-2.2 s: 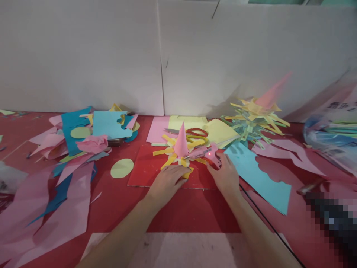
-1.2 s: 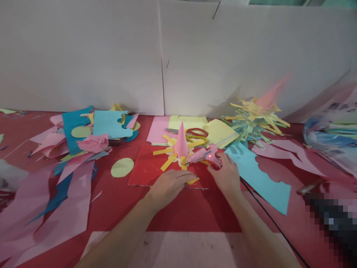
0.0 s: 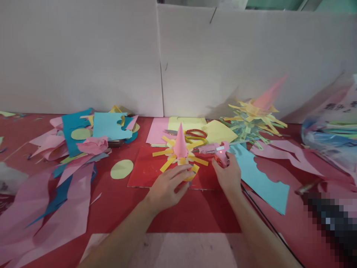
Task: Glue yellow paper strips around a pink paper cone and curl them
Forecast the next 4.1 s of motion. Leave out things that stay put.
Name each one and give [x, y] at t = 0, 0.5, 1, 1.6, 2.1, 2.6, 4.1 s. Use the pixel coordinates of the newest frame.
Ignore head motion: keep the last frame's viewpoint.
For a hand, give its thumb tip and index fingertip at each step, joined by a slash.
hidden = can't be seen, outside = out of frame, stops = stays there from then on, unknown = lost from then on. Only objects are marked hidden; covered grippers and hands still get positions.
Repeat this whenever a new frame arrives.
pink hot glue gun: [217, 150] [218, 150] [218, 150] [218, 150] [218, 150] [218, 150] [224, 147]
left hand: [186, 183]/[194, 175] [182, 175]/[186, 163] [183, 176]/[187, 162] [184, 178]/[188, 164] [183, 178]/[188, 166] [183, 178]/[187, 165] [183, 122]/[184, 122]
right hand: [214, 159]/[223, 152] [214, 158]/[224, 152] [214, 158]/[224, 153] [214, 158]/[224, 153] [214, 158]/[224, 153] [214, 158]/[223, 153] [221, 155]/[226, 151]

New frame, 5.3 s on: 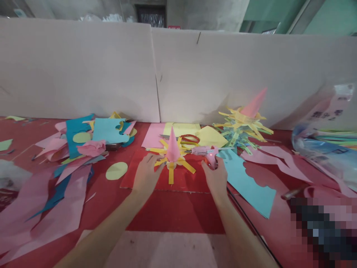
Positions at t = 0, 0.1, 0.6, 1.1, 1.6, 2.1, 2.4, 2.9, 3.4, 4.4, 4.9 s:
pink hot glue gun: [207, 153] [206, 153] [200, 157] [196, 157] [196, 158] [195, 158] [193, 159] stops
left hand: [163, 163]/[163, 159] [165, 169]/[164, 164] [169, 176]/[167, 164] [168, 177]/[169, 167] [169, 177]/[172, 174] [169, 178]/[173, 171] [168, 179]/[172, 176] [169, 182]/[174, 180] [169, 181]/[174, 180] [169, 182]/[175, 181] [170, 183]/[178, 181]
right hand: [203, 161]/[211, 156] [203, 161]/[210, 156] [197, 165]/[206, 158] [194, 166]/[202, 158] [194, 167]/[202, 159] [193, 166]/[201, 159] [190, 166]/[199, 160] [192, 166]/[199, 159] stops

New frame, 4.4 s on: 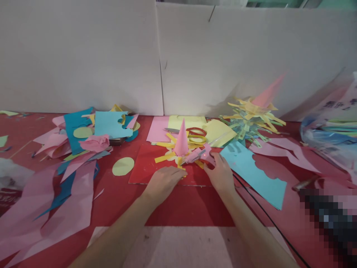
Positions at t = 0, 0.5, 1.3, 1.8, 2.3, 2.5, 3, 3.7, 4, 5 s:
pink hot glue gun: [201, 154] [202, 153] [215, 148] [215, 148] [215, 148] [215, 148] [216, 147] [217, 146] [217, 146] [229, 144]
left hand: [180, 177]/[185, 175] [182, 177]/[189, 176] [180, 172]/[184, 159] [180, 174]/[185, 160] unknown
right hand: [203, 160]/[208, 155] [202, 161]/[209, 154] [212, 157]/[221, 151] [212, 157]/[220, 151] [212, 157]/[221, 151] [212, 157]/[221, 150] [212, 156]/[221, 150] [213, 156]/[221, 150] [212, 155]/[221, 150] [222, 151]/[227, 151]

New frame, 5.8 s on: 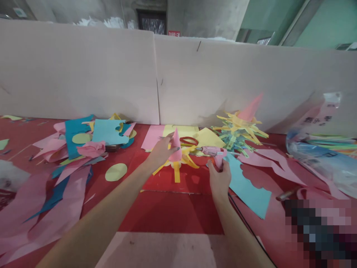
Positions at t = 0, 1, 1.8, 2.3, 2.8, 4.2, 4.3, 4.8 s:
pink hot glue gun: [216, 153] [209, 155] [197, 158] [197, 159] [197, 159] [196, 162] [196, 162] [211, 156]
left hand: [177, 147]/[177, 135] [175, 176]/[173, 171] [170, 177]/[174, 179] [171, 178]/[173, 178] [172, 178]/[174, 178] [177, 176]/[173, 178] [177, 176]/[174, 177] [176, 175]/[174, 159]
right hand: [210, 160]/[215, 160] [204, 163]/[212, 159] [197, 165]/[203, 161] [198, 166]/[202, 161] [201, 168]/[203, 161] [198, 169]/[202, 164] [198, 169]/[202, 164] [206, 165]/[215, 161]

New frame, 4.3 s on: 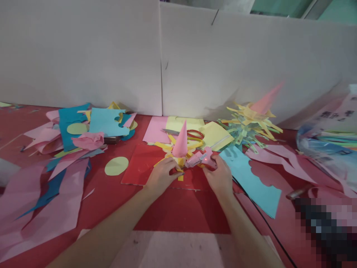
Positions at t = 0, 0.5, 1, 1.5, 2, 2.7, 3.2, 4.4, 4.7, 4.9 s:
pink hot glue gun: [202, 157] [219, 152] [221, 151] [223, 150] [223, 150] [222, 151] [222, 151] [224, 150] stops
left hand: [182, 172]/[179, 173] [181, 170]/[180, 154] [179, 168]/[182, 159] [181, 173]/[185, 162] [182, 174]/[184, 162] [192, 185]/[186, 163] [189, 178]/[187, 162] [190, 138]/[183, 127] [188, 133]/[185, 127] [187, 131]/[184, 122]
right hand: [205, 165]/[209, 159] [214, 161]/[223, 156] [215, 159]/[224, 156] [216, 158]/[225, 157] [215, 158]/[224, 158] [215, 158]/[223, 156] [215, 158]/[224, 157] [219, 157]/[225, 156] stops

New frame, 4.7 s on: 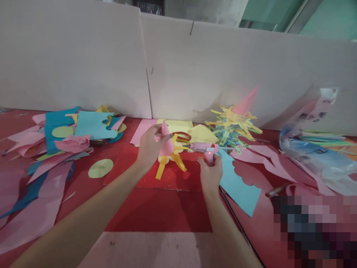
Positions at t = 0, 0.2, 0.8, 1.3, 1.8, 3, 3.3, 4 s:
pink hot glue gun: [207, 150] [207, 150] [205, 150] [203, 150] [200, 151] [199, 152] [192, 154] [193, 153]
left hand: [168, 135]/[166, 128] [167, 132]/[164, 124] [162, 139]/[160, 127] [153, 165]/[153, 161] [158, 170]/[160, 164] [162, 175]/[169, 166] [162, 177]/[168, 173] [161, 176]/[170, 168]
right hand: [201, 157]/[208, 155] [201, 157]/[209, 155] [199, 157]/[207, 155] [196, 158]/[205, 156] [193, 159]/[203, 155] [193, 159]/[203, 155] [190, 163]/[198, 155] [190, 161]/[199, 154]

